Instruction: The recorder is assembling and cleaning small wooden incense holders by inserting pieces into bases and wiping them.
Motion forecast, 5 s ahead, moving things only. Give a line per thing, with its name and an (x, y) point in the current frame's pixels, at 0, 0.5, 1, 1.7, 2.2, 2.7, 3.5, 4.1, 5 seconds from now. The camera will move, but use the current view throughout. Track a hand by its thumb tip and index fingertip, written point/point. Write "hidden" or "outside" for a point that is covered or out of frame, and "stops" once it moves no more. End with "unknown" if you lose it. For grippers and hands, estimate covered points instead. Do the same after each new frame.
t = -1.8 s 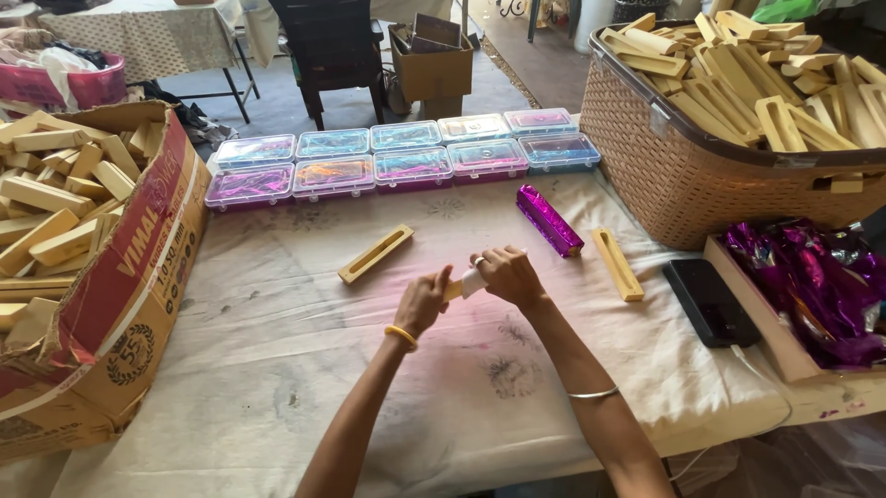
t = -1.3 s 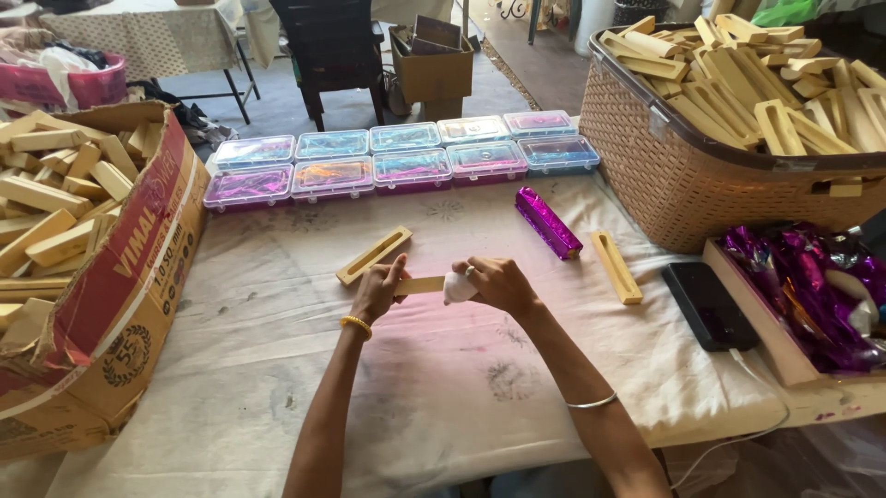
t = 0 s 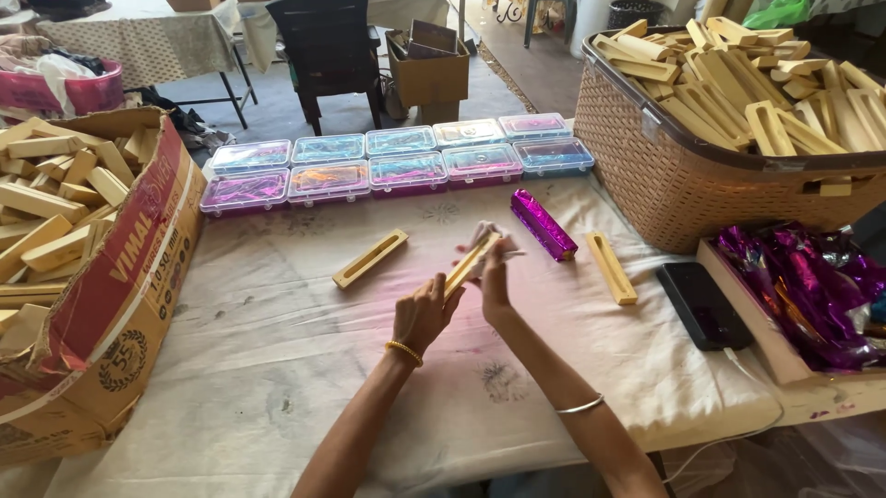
slotted wooden incense holder: (468, 266) (484, 280) (475, 276) (464, 262) (466, 254) (483, 278) (475, 274) stops
small white wiping cloth: (491, 246) (509, 240) (493, 247) (485, 242) (463, 251) (516, 247) (515, 240) (525, 242) (483, 250)
left hand: (462, 290)/(442, 283) (480, 309)/(469, 282) (470, 299)/(458, 290) (451, 285)/(443, 271) (458, 291)/(439, 271) (468, 304)/(458, 281) (450, 279)/(462, 296) (460, 287)/(463, 298) (471, 305)/(465, 301)
right hand: (501, 239)/(477, 239) (497, 230)/(485, 241) (472, 237)/(472, 247) (465, 233)/(463, 241) (475, 239)/(464, 245) (517, 220)/(507, 237) (513, 214)/(508, 228) (526, 215)/(518, 229) (467, 239)/(468, 243)

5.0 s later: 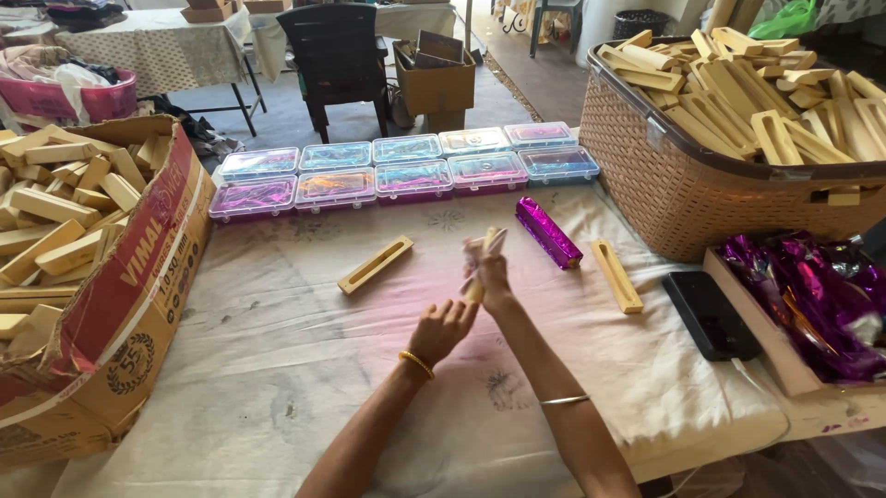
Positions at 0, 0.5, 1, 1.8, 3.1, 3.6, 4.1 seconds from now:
slotted wooden incense holder: (479, 275) (473, 281) (459, 253) (468, 267) (462, 280) stops
small white wiping cloth: (483, 255) (493, 249) (456, 256) (484, 244) (439, 279) stops
left hand: (471, 309)/(465, 305) (458, 303)/(451, 298) (447, 288)/(435, 289) (450, 283)/(459, 295) (424, 270)/(432, 286) (429, 274)/(433, 290) (432, 278)/(434, 287)
right hand: (468, 244)/(469, 248) (477, 237)/(480, 242) (434, 254)/(440, 255) (469, 225)/(474, 230) (443, 273)/(443, 264) stops

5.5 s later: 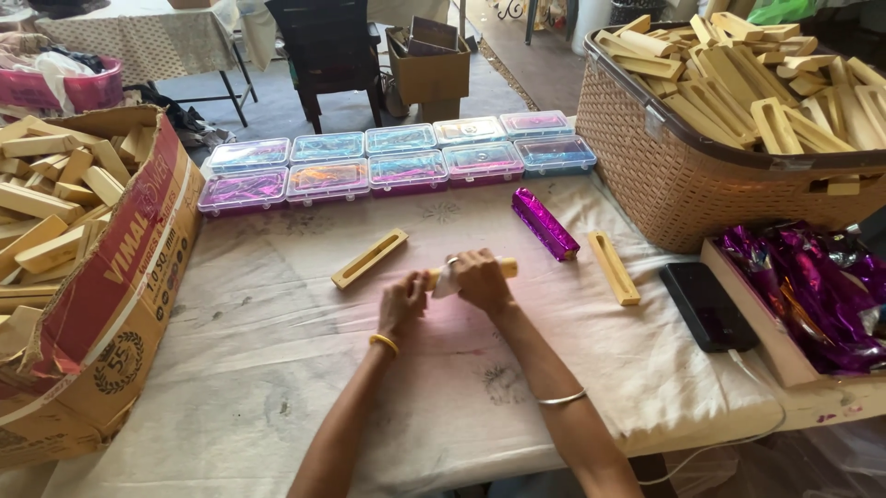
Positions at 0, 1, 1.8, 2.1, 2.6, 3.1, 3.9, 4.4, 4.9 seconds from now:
slotted wooden incense holder: (467, 274) (465, 273) (471, 270) (467, 271) (459, 271) (444, 267) (441, 274) (443, 274) (453, 272)
small white wiping cloth: (447, 281) (453, 279) (460, 270) (448, 277) (454, 275) (458, 271) (448, 281) (466, 270) (431, 268)
left hand: (423, 271)/(427, 284) (421, 271)/(423, 272) (431, 277)/(434, 269) (429, 277)/(424, 256) (424, 270)/(422, 258) (401, 269)/(401, 257) (434, 281)/(437, 268) (422, 275)/(412, 261) (424, 269)/(422, 266)
right hand: (459, 269)/(455, 260) (464, 268)/(457, 256) (469, 260)/(466, 253) (456, 262)/(453, 256) (462, 269)/(457, 260) (449, 266)/(458, 259) (436, 290)/(441, 270) (463, 282)/(463, 260) (437, 271)/(434, 258)

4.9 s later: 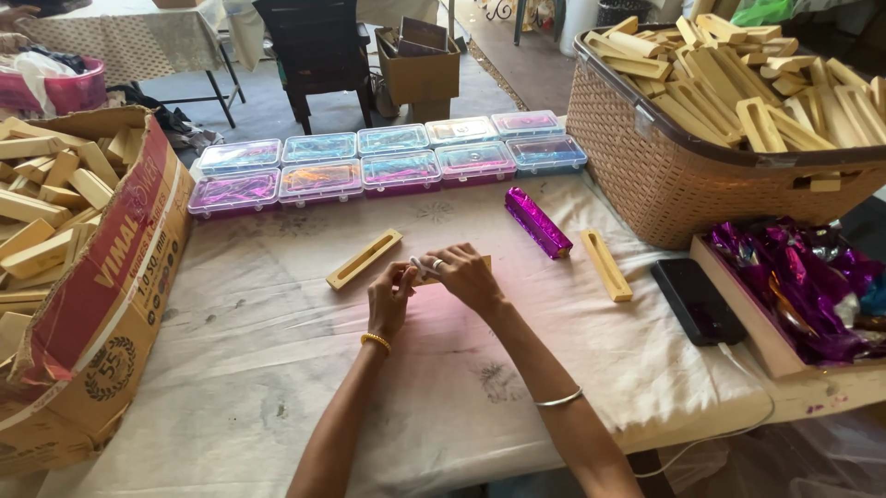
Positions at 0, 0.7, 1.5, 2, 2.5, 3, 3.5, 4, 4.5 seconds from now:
small white wiping cloth: (422, 267) (419, 270) (444, 258) (450, 256) (463, 250) (460, 249) (432, 264) (409, 268) (429, 259)
left hand: (415, 269)/(413, 265) (398, 264)/(401, 262) (404, 267)/(405, 263) (403, 267)/(405, 263) (405, 267)/(406, 264) (403, 266)/(405, 262) (413, 272)/(402, 254) (409, 278)/(399, 256) (406, 270)/(394, 254)
right hand: (428, 271)/(425, 257) (425, 275)/(423, 273) (450, 258)/(444, 256) (446, 259)/(443, 258) (460, 257)/(453, 251) (452, 255)/(454, 251) (439, 260)/(438, 252) (406, 269)/(402, 256) (430, 263)/(423, 250)

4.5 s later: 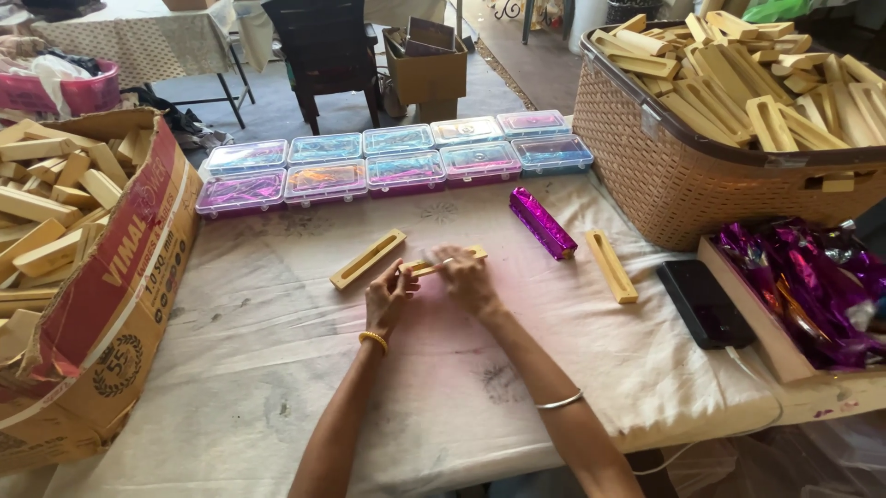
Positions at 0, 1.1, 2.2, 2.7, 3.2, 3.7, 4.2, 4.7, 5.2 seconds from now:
slotted wooden incense holder: (443, 263) (434, 267) (442, 266) (444, 275) (446, 283) (445, 268) (429, 246) (418, 247) (410, 244)
small white wiping cloth: (435, 261) (460, 268) (424, 278) (439, 272) (473, 266) (530, 246) (503, 247) (514, 229) (494, 262)
left hand: (412, 273)/(400, 257) (413, 275)/(388, 241) (416, 275)/(408, 266) (419, 280)/(417, 277) (418, 286)/(420, 273) (427, 285)/(424, 274) (417, 269)/(421, 268) (407, 267)/(415, 273) (401, 263)/(411, 273)
right hand: (436, 266)/(429, 252) (461, 261)/(455, 254) (422, 267)/(416, 264) (436, 271)/(440, 267) (467, 256)/(467, 261) (548, 230)/(523, 221) (519, 224)/(503, 228) (526, 226)/(505, 216) (504, 237)/(515, 268)

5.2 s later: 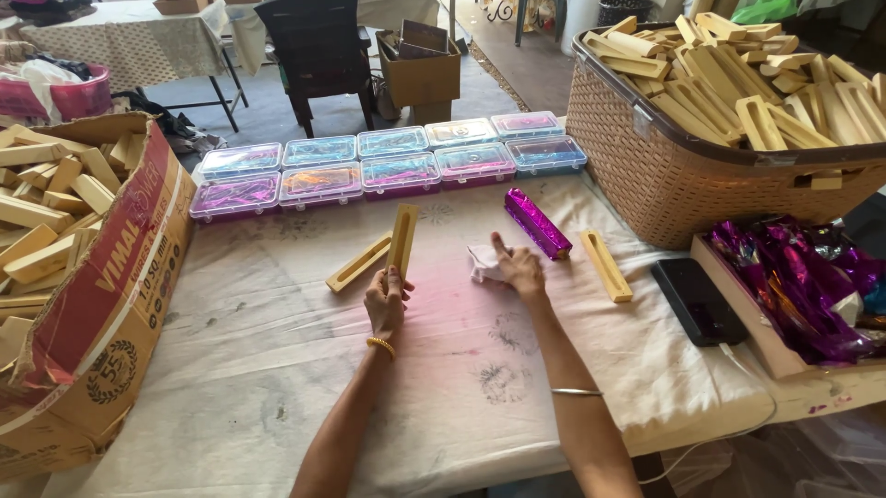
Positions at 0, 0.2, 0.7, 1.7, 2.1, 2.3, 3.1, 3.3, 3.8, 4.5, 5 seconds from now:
slotted wooden incense holder: (401, 246) (403, 248) (421, 252) (439, 266) (448, 274) (451, 278) (442, 260) (432, 252) (462, 255) (453, 251) (416, 237)
small white wiping cloth: (486, 263) (494, 269) (491, 249) (454, 249) (466, 248) (468, 256) (475, 249) (417, 259) (477, 229) (453, 246) (415, 258)
left hand: (393, 265)/(403, 274) (394, 268)/(403, 276) (408, 271)/(413, 274) (428, 281)/(429, 278) (433, 289)/(427, 279) (435, 295)/(430, 279) (435, 281)/(433, 285) (431, 274)/(435, 286) (451, 282)/(455, 289) (445, 283)/(442, 290) (427, 280)/(423, 275)
right hand: (496, 237)/(507, 268) (509, 231)/(543, 222) (502, 228)/(507, 234) (429, 270)/(431, 264) (472, 246)/(475, 247) (478, 242)/(476, 248) (489, 231)/(468, 250) (448, 245)/(427, 255) (481, 232)/(475, 224) (457, 236)/(457, 236) (427, 246)/(427, 237)

